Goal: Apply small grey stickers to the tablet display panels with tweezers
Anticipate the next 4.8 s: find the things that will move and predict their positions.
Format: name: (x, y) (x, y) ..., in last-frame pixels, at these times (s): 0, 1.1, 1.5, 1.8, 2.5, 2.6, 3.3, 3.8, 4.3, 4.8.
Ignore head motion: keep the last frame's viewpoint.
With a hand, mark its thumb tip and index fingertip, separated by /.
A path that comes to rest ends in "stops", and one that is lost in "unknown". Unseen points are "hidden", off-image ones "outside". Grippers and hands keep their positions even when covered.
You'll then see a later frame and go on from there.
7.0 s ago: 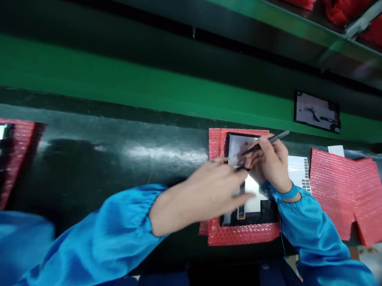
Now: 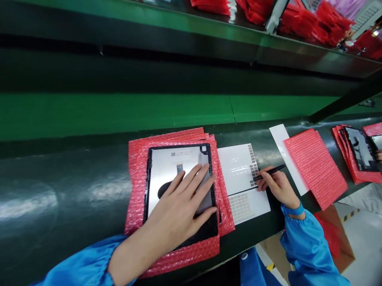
black tweezers: (270, 172) (276, 171) (230, 157) (227, 157) (228, 156) (235, 154) (271, 201) stops
left hand: (213, 205)/(215, 177) (212, 204)/(214, 184) (212, 205)/(212, 182) (213, 203)/(212, 179) (212, 202)/(211, 175) (212, 202)/(211, 175) (241, 262)/(248, 228) (237, 251)/(244, 222) (237, 249)/(245, 221) (238, 245)/(245, 221)
right hand: (261, 171)/(258, 178) (267, 165)/(265, 173) (221, 152)/(222, 162) (219, 154)/(220, 164) (222, 152)/(220, 161) (229, 151)/(226, 159) (264, 199)/(263, 205) (261, 202)/(261, 207) (262, 199)/(263, 205) (261, 199)/(263, 205)

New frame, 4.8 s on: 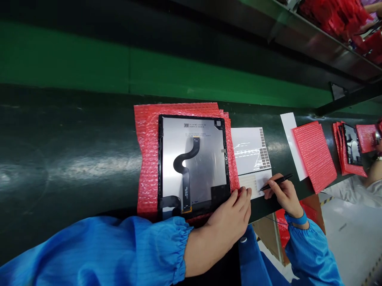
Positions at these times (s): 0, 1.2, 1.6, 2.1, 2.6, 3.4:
black tweezers: (276, 183) (185, 121) (180, 122) (182, 124) (240, 123) (254, 148)
tablet display panel with S-shaped flex cable: (194, 164) (194, 164) (194, 164) (194, 164) (194, 164) (214, 165)
red bubble wrap sleeve: (184, 164) (184, 164) (184, 164) (184, 164) (184, 164) (204, 177)
left hand: (242, 219)/(250, 199) (199, 194)/(202, 163) (195, 191)/(201, 164) (196, 196)/(200, 165) (157, 161)/(148, 171) (187, 155)/(178, 134)
right hand: (269, 180)/(268, 186) (168, 118)/(179, 131) (163, 120)/(176, 132) (164, 123)/(176, 133) (225, 118)/(233, 140) (276, 166)/(257, 162)

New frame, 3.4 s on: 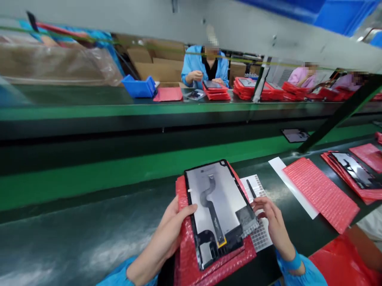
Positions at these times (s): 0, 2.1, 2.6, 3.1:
tablet display panel with S-shaped flex cable: (218, 209) hidden (208, 201) (207, 203)
tablet display panel with folded flex cable: (295, 135) (295, 135) (274, 135) (257, 138)
red bubble wrap sleeve: (214, 221) hidden (204, 199) (204, 201)
right hand: (263, 201)/(254, 202) (376, 168)/outside (266, 144)/(269, 142) (250, 151)/(252, 148)

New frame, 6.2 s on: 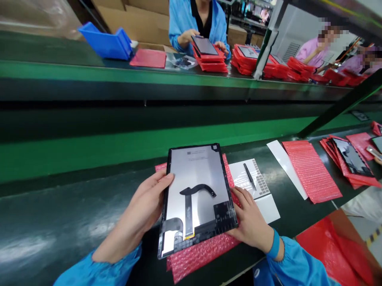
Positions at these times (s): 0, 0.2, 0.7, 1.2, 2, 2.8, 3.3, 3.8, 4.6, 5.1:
black tweezers: (249, 176) (249, 176) (254, 171) (273, 177) (272, 180) (233, 161) (232, 162) (232, 162) (260, 175) (279, 209)
tablet display panel with folded flex cable: (196, 195) (199, 204) (202, 196) (200, 190) stops
left hand: (182, 173)/(179, 170) (189, 185)/(184, 180) (187, 190)/(180, 180) (269, 224)/(261, 195) (270, 227)/(262, 197) (227, 202)/(225, 185) (225, 202)/(224, 184) (226, 202)/(224, 184) (226, 195)/(220, 176) (264, 263)/(262, 227)
right hand: (219, 229)/(222, 200) (239, 214)/(239, 199) (252, 174)/(259, 178) (269, 179)/(267, 181) (264, 182)/(266, 186) (227, 159)/(231, 167) (225, 162)/(229, 170) (226, 162)/(229, 170) (255, 176)/(253, 179) (273, 210)/(272, 216)

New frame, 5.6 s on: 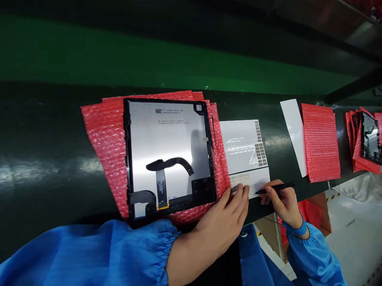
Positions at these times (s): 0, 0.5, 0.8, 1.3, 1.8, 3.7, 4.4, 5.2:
black tweezers: (275, 188) (264, 163) (144, 116) (150, 109) (157, 112) (277, 117) (272, 129) (269, 167)
left hand: (240, 222)/(248, 198) (236, 247)/(232, 216) (193, 211)/(183, 162) (190, 210)/(191, 164) (180, 223)/(188, 166) unknown
right hand: (266, 188)/(262, 192) (254, 157)/(250, 166) (112, 108)/(142, 128) (120, 103)/(144, 122) (132, 108)/(147, 122) (273, 107)/(262, 114) (264, 125)/(261, 133) (261, 165)/(259, 169)

